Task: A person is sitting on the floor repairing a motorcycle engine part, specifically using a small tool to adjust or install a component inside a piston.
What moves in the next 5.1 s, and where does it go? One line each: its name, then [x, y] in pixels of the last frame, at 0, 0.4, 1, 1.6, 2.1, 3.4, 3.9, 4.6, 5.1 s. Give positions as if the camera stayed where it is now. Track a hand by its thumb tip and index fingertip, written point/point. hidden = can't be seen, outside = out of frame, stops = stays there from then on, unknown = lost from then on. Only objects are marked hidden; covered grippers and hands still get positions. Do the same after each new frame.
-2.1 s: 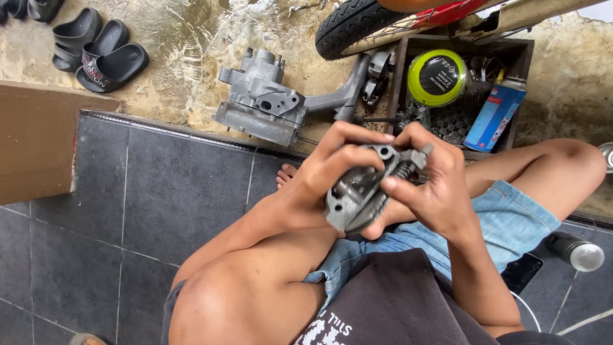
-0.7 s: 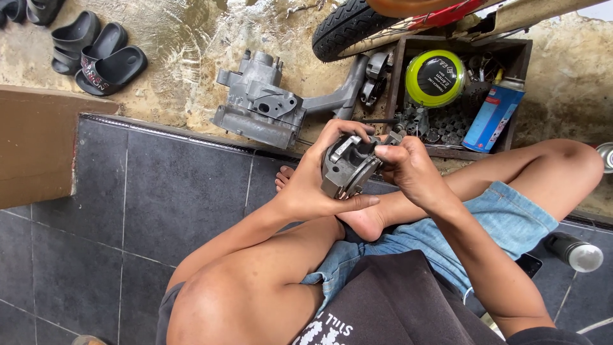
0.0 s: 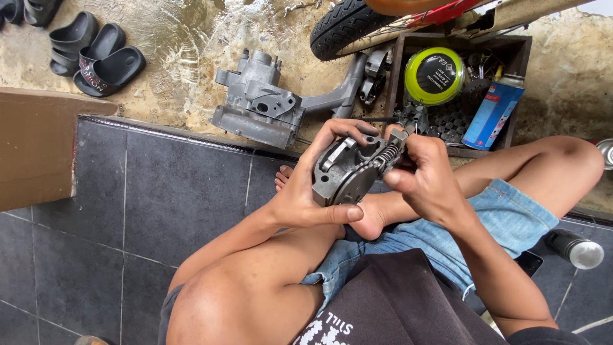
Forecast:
gray metal engine part with toothed disc and spring: [351, 170] [360, 177] [349, 186] [349, 189] [365, 203] [359, 208] [365, 206] [362, 200] [349, 207]
left hand: [363, 218]/[364, 141] [381, 240]/[363, 151] [374, 245]/[349, 160] [372, 234]/[350, 162] [382, 246]/[377, 178] [366, 264]/[370, 186] [375, 255]/[382, 186] [370, 242]/[376, 186] [357, 252]/[367, 187]
right hand: [377, 173]/[396, 167] [399, 180]/[408, 101] [390, 193]/[394, 131] [391, 182]/[395, 138] [383, 192]/[421, 152] [384, 201]/[423, 188] [391, 199]/[438, 188] [384, 197]/[437, 190] [385, 241]/[394, 187]

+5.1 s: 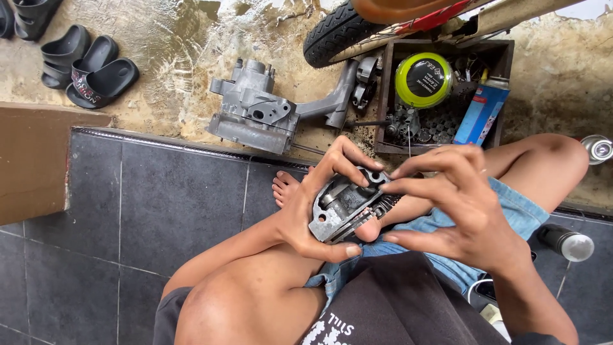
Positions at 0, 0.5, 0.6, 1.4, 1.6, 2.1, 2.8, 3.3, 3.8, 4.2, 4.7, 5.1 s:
gray metal engine part with toothed disc and spring: [349, 206] [354, 210] [359, 209] [354, 177] [355, 177] [357, 173] [351, 173] [352, 175] [362, 194] [362, 194] [359, 196] [370, 187]
left hand: [358, 248]/[365, 186] [371, 254]/[379, 189] [374, 262]/[384, 186] [369, 179]/[367, 167] [372, 176]/[373, 168] [379, 174]/[367, 167] [362, 172]/[358, 163] [368, 188]/[369, 155] [363, 223]/[378, 165] [366, 216]/[379, 166] [366, 245]/[380, 172] [371, 261]/[377, 181]
right hand: [384, 238]/[390, 186] [387, 220]/[383, 199] [391, 220]/[388, 199] [383, 179]/[369, 178] [387, 179]/[380, 181] [381, 167]/[379, 174] [369, 175]/[372, 172] [376, 171]/[378, 170] [400, 180]/[391, 185] [400, 179]/[390, 184] [401, 178]/[392, 184] [404, 174]/[400, 176]

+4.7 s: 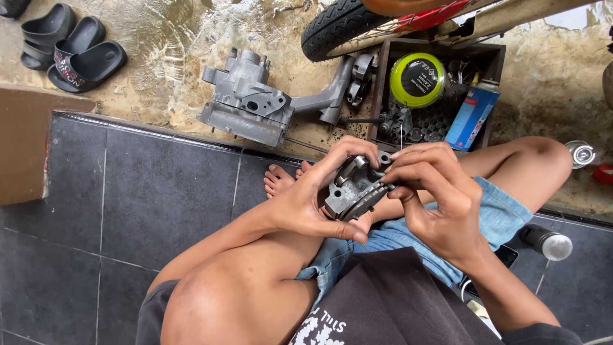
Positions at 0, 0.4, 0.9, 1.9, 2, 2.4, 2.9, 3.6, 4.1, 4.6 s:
gray metal engine part with toothed disc and spring: [356, 189] [368, 180] [345, 205] [324, 171] [324, 163] [350, 145] [359, 152] [363, 161] [360, 177] [358, 181]
left hand: [364, 237]/[379, 164] [366, 253]/[377, 172] [366, 242]/[373, 191] [329, 178]/[348, 161] [325, 161]/[344, 145] [332, 142]/[367, 111] [392, 194]/[370, 105] [379, 199]/[372, 129] [381, 224]/[384, 135] [385, 223]/[388, 130]
right hand: [398, 172]/[389, 178] [401, 168]/[396, 170] [385, 185]/[380, 175] [358, 160]/[352, 151] [356, 152]/[353, 149] [377, 135]/[369, 137] [388, 149]/[380, 150] [351, 196]/[381, 139] [351, 194]/[375, 146] [351, 206]/[369, 147]

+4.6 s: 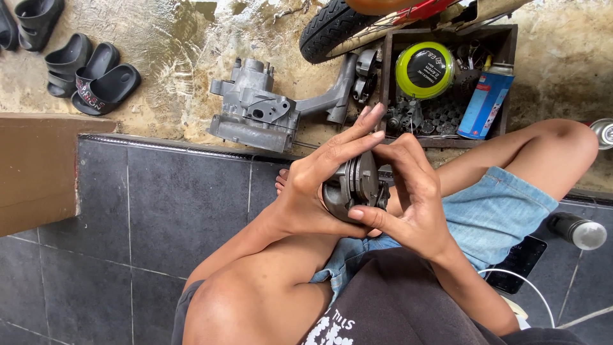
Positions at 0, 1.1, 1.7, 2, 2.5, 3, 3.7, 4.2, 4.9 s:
gray metal engine part with toothed disc and spring: [355, 185] [341, 177] [335, 164] [332, 167] [328, 162] [306, 163] [305, 164] [304, 159] [308, 169]
thin metal pick tool: [413, 127] [413, 127] [413, 127] [413, 127] [407, 135] [408, 123] [433, 163] [336, 185] [328, 200]
left hand: [384, 227]/[379, 134] [377, 220]/[360, 126] [366, 209]/[346, 114] [363, 208]/[341, 118] [358, 200]/[334, 115] [335, 202]/[299, 115] [339, 201]/[301, 120] [343, 187]/[300, 120] [331, 207]/[307, 145]
right hand: [352, 210]/[368, 149] [367, 192]/[359, 139] [407, 151]/[369, 114] [396, 124]/[413, 117] [405, 132]/[415, 128] [432, 120]/[431, 118] [467, 175]/[482, 161] [361, 218]/[349, 196] [338, 224]/[336, 219]

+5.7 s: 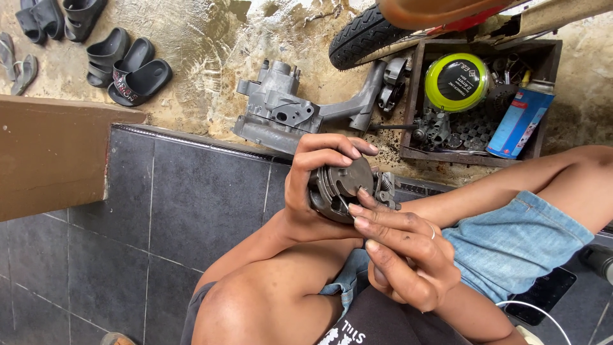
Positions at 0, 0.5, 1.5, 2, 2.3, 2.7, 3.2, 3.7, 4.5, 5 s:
gray metal engine part with toothed disc and spring: [346, 188] [347, 191] [360, 179] [381, 172] [405, 175] [408, 186] [398, 180] [398, 171] [389, 167] [385, 176]
thin metal pick tool: [364, 225] [378, 234] [460, 219] [451, 248] [483, 264] [473, 269] [453, 248] [533, 225] [522, 231] [530, 255]
left hand: [368, 231]/[343, 166] [371, 234]/[345, 173] [396, 217]/[349, 177] [391, 193]/[361, 169] [385, 264]/[385, 177] [425, 232]/[391, 179] [402, 229]/[382, 177] [417, 200]/[397, 172] [384, 181]/[384, 175] [376, 198]/[373, 188]
right hand: [373, 253]/[375, 249] [380, 241]/[370, 233] [429, 222]/[405, 219] [432, 237]/[419, 230] [477, 215]/[449, 227] [464, 244]/[454, 248] [458, 258]/[433, 232] [472, 211]/[444, 207] [468, 237]/[445, 218] [493, 246]/[446, 221]

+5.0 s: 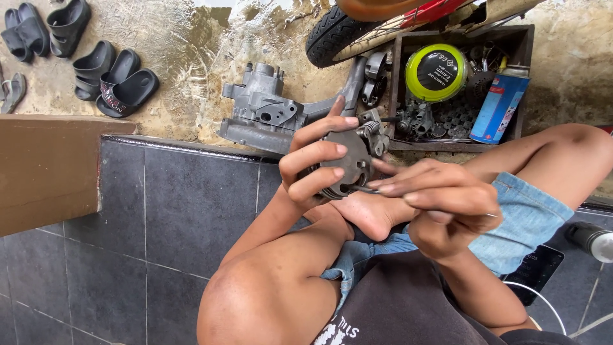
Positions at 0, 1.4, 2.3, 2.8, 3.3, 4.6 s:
gray metal engine part with toothed disc and spring: [346, 159] [342, 149] [335, 141] [334, 127] [338, 105] [354, 140]
thin metal pick tool: [421, 200] [408, 214] [415, 199] [396, 175] [390, 176] [468, 159]
left hand: [339, 181]/[335, 172] [387, 155]/[328, 157] [334, 184]/[341, 187] [316, 158]/[311, 145] [329, 157]/[321, 132] [344, 158]/[319, 121]
right hand: [446, 216]/[408, 199] [423, 220]/[400, 205] [426, 212]/[413, 199] [397, 165]/[375, 168] [382, 195]/[376, 180] [516, 161]/[495, 154]

